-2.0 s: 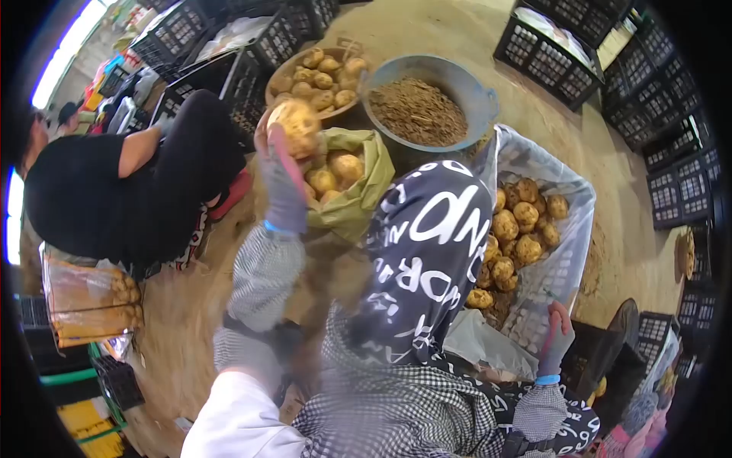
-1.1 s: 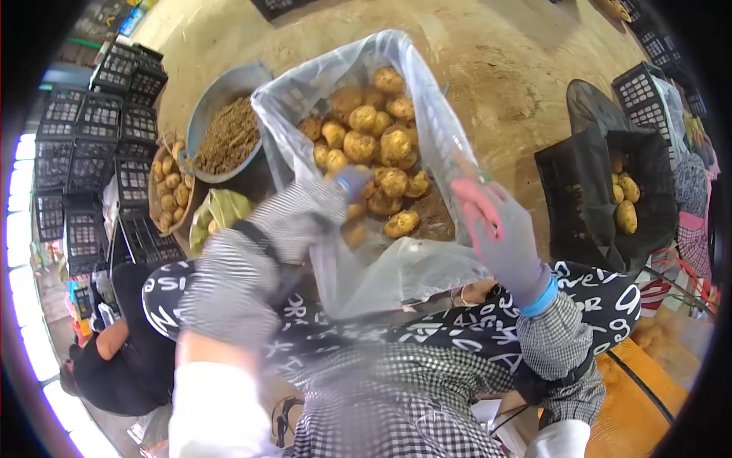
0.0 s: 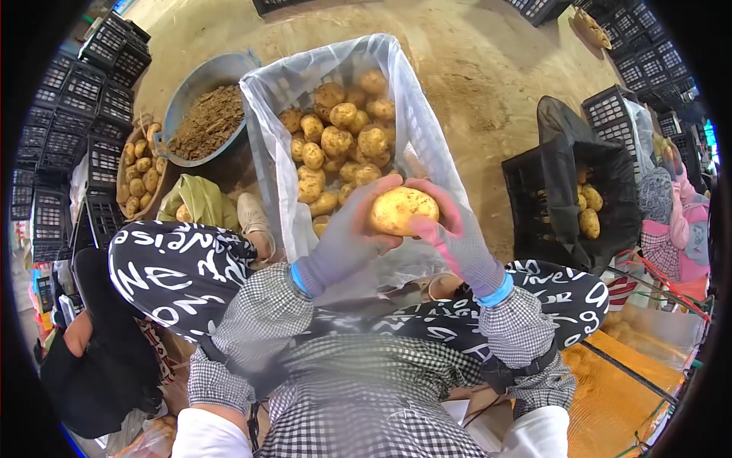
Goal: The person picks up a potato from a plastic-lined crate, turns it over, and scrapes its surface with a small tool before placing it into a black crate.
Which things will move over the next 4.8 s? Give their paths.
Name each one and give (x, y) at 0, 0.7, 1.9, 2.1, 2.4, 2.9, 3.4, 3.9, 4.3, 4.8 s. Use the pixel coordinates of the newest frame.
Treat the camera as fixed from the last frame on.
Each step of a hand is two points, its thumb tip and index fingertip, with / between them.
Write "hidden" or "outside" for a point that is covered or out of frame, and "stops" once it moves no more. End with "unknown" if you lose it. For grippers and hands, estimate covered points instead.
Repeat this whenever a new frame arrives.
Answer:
small scraping knife with green cord: (414, 164) (418, 157) (418, 161) (417, 162) (412, 165) (421, 166) (445, 213) (590, 169) (442, 164) hidden
large oval yellow potato: (404, 212) (391, 202) (393, 204) (397, 206) (391, 209) (389, 211) (466, 186) hidden hidden hidden
small pale yellow potato: hidden hidden hidden hidden hidden hidden hidden (324, 156) (411, 182) (403, 205)
left hand: (398, 242)/(398, 181) (391, 223)/(381, 163) (383, 206)/(390, 179) (376, 194)/(381, 177) (366, 184)/(386, 179) (359, 182)/(395, 195) (367, 163)/(373, 153) (335, 161)/(328, 138) (412, 190)/(404, 156) (404, 203)/(403, 185)
right hand: (413, 225)/(417, 184) (415, 229)/(413, 174) (407, 235)/(413, 179) (407, 238)/(412, 181) (406, 238)/(408, 184) (429, 204)/(424, 186) (488, 193)/(470, 177) (594, 179)/(595, 169) (425, 216)/(429, 182) (405, 225)/(417, 186)

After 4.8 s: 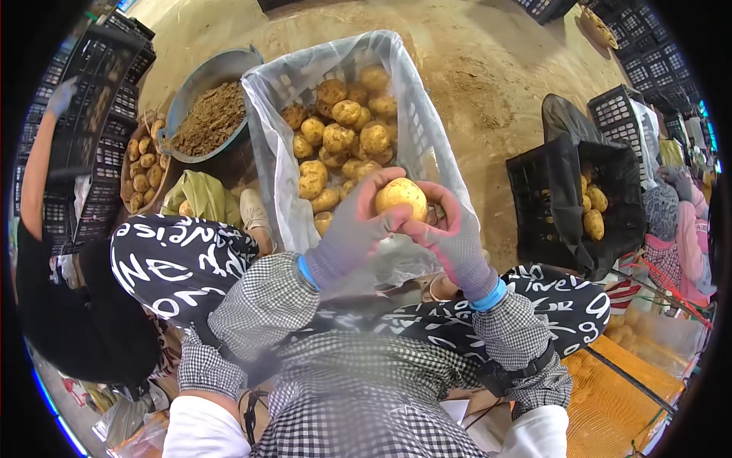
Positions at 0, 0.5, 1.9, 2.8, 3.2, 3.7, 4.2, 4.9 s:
small scraping knife with green cord: hidden hidden hidden hidden hidden (548, 219) (394, 179) (407, 162)
small pale yellow potato: (401, 202) (398, 195) (419, 207) (611, 345) hidden hidden hidden hidden
small oval yellow potato: hidden hidden hidden hidden hidden (407, 232) (391, 229) (400, 209)
left hand: (401, 199)/(401, 181) (406, 227)/(398, 164) (408, 242)/(419, 185) (351, 216)/(346, 198) (357, 205)/(352, 181) (420, 231)/(412, 205) (378, 205)/(379, 203) (407, 232)/(389, 182)
right hand: (402, 222)/(416, 182) (430, 199)/(430, 172) (436, 227)/(419, 183) (584, 349)/(645, 336) unknown

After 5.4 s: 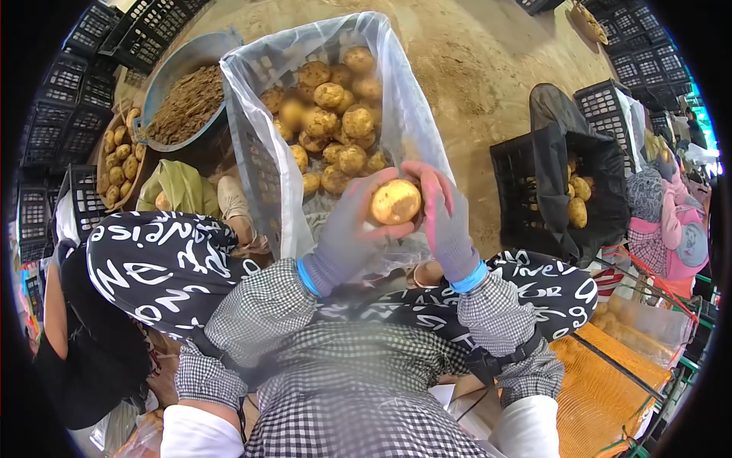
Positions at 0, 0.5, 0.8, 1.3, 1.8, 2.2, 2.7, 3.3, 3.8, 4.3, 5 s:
small scraping knife with green cord: (409, 151) (397, 167) (404, 166) (396, 161) (393, 181) (403, 168) (417, 157) (610, 202) (564, 121) (448, 166) (435, 182)
small oval yellow potato: (396, 203) (391, 209) (402, 214) (397, 212) (403, 221) (400, 221) (412, 198) (615, 184) hidden hidden hidden
large round yellow potato: hidden hidden hidden hidden hidden hidden hidden hidden (327, 180) (399, 187) (396, 195)
left hand: (408, 232)/(391, 173) (407, 235)/(397, 189) (409, 238)/(409, 188) (376, 181)/(413, 217) (381, 193)/(421, 226) (380, 192)/(414, 233) (392, 205)/(393, 175) (310, 166)/(299, 155) (339, 165)/(324, 156) (416, 221)/(385, 149) (390, 205)/(375, 156)
right hand: (426, 180)/(411, 169) (405, 203)/(400, 192) (422, 193)/(415, 181) (400, 216)/(397, 185) (422, 204)/(405, 188) (414, 207)/(399, 191) (435, 191)/(405, 183) (624, 189)/(614, 185) (562, 154)/(551, 125) (397, 228)/(417, 166) (396, 227)/(406, 180)

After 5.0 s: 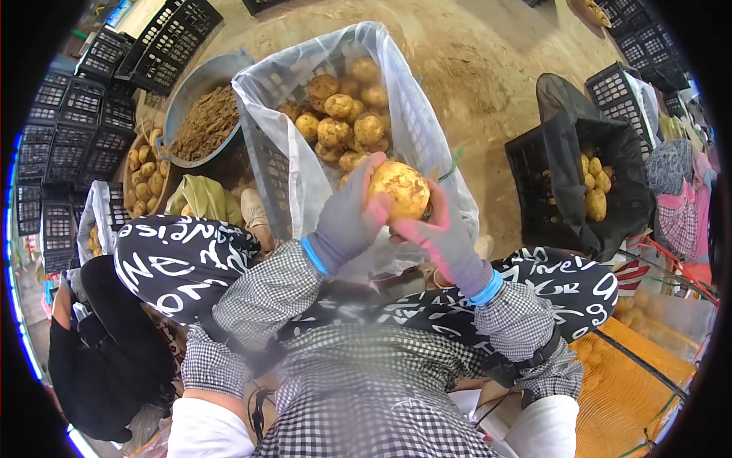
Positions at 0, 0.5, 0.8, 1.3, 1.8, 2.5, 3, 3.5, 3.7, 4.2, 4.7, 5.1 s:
small scraping knife with green cord: (433, 175) (430, 200) (445, 156) (435, 162) (451, 142) (431, 155) (436, 159) (427, 181) (417, 183) (384, 190) (448, 200) (507, 113)
large round yellow potato: (397, 191) (398, 200) (407, 189) (410, 201) (404, 183) (406, 195) (410, 207) (362, 177) (81, 175) hidden hidden hidden
left hand: (391, 201)/(375, 156) (387, 187)/(383, 162) (396, 183)/(398, 164) (409, 205)/(400, 170) (408, 227)/(389, 144) (412, 236)/(398, 163) (418, 246)/(405, 178) (366, 219)/(340, 145) (90, 190)/(79, 154) (181, 237)/(177, 233) (136, 205)/(130, 198) (303, 81)/(303, 71)
right hand: (396, 220)/(408, 177) (422, 199)/(392, 191) (412, 206)/(415, 165) (438, 186)/(427, 175) (415, 213)/(428, 151) (435, 186)/(427, 168) (436, 185)/(432, 176) (442, 177)/(434, 165) (431, 183)/(424, 168) (487, 169)/(374, 155) (541, 167)/(421, 150) (517, 148)/(492, 130)

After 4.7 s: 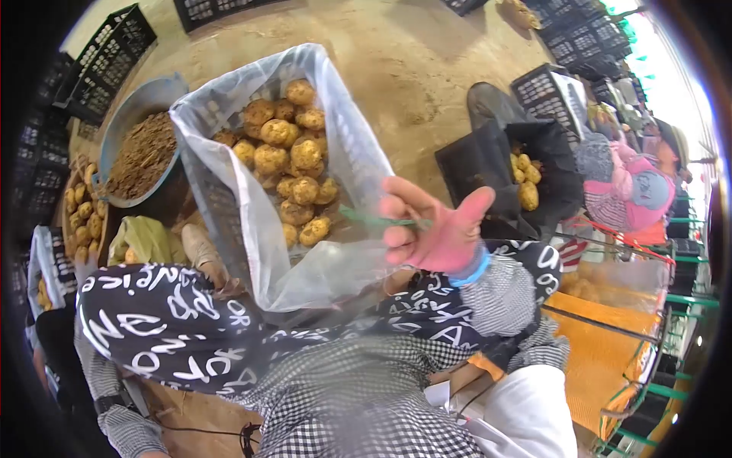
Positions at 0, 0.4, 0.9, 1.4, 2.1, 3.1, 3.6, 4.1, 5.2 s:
small scraping knife with green cord: (412, 222) (455, 135) (482, 145) hidden hidden hidden (389, 165) (407, 155) (389, 158)
large mud-patched potato: hidden hidden hidden (370, 202) (352, 231) (367, 194) (364, 201) (362, 206) (355, 200)
left hand: (81, 253)/(74, 246) (251, 110)/(250, 98) (284, 167)/(278, 167) (365, 183)/(374, 181) (335, 199)/(340, 197) (334, 182)/(340, 173) (374, 221)/(348, 166) (350, 197)/(339, 168) (366, 226)/(343, 165)
right hand: (491, 184)/(382, 178) (465, 167)/(440, 151) (480, 177)/(461, 160) (357, 237)/(373, 177) (359, 242)/(346, 202) (369, 231)/(366, 168) (384, 228)/(370, 170) (359, 243)/(369, 177) (374, 224)/(367, 172)

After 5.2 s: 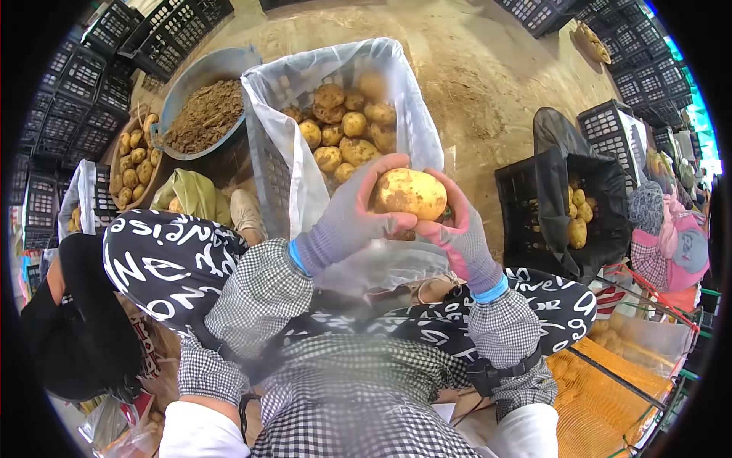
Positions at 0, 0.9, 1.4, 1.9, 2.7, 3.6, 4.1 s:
small scraping knife with green cord: (450, 161) (456, 160) (459, 160) (472, 165) hidden (447, 164) (448, 170)
large mud-patched potato: (409, 196) (404, 210) (411, 206) (415, 201) (417, 214) (412, 210) (411, 205)
left hand: (415, 223)/(404, 161) (397, 199)/(401, 172) (396, 188)/(402, 168) (411, 220)/(408, 160) (410, 253)/(422, 184) (396, 193)/(405, 187) (396, 197)/(399, 179)
right hand: (423, 223)/(426, 172) (405, 243)/(419, 178) (403, 238)/(424, 174) (418, 228)/(443, 167) (456, 227)/(419, 175) (423, 235)/(431, 178) (429, 220)/(428, 179)

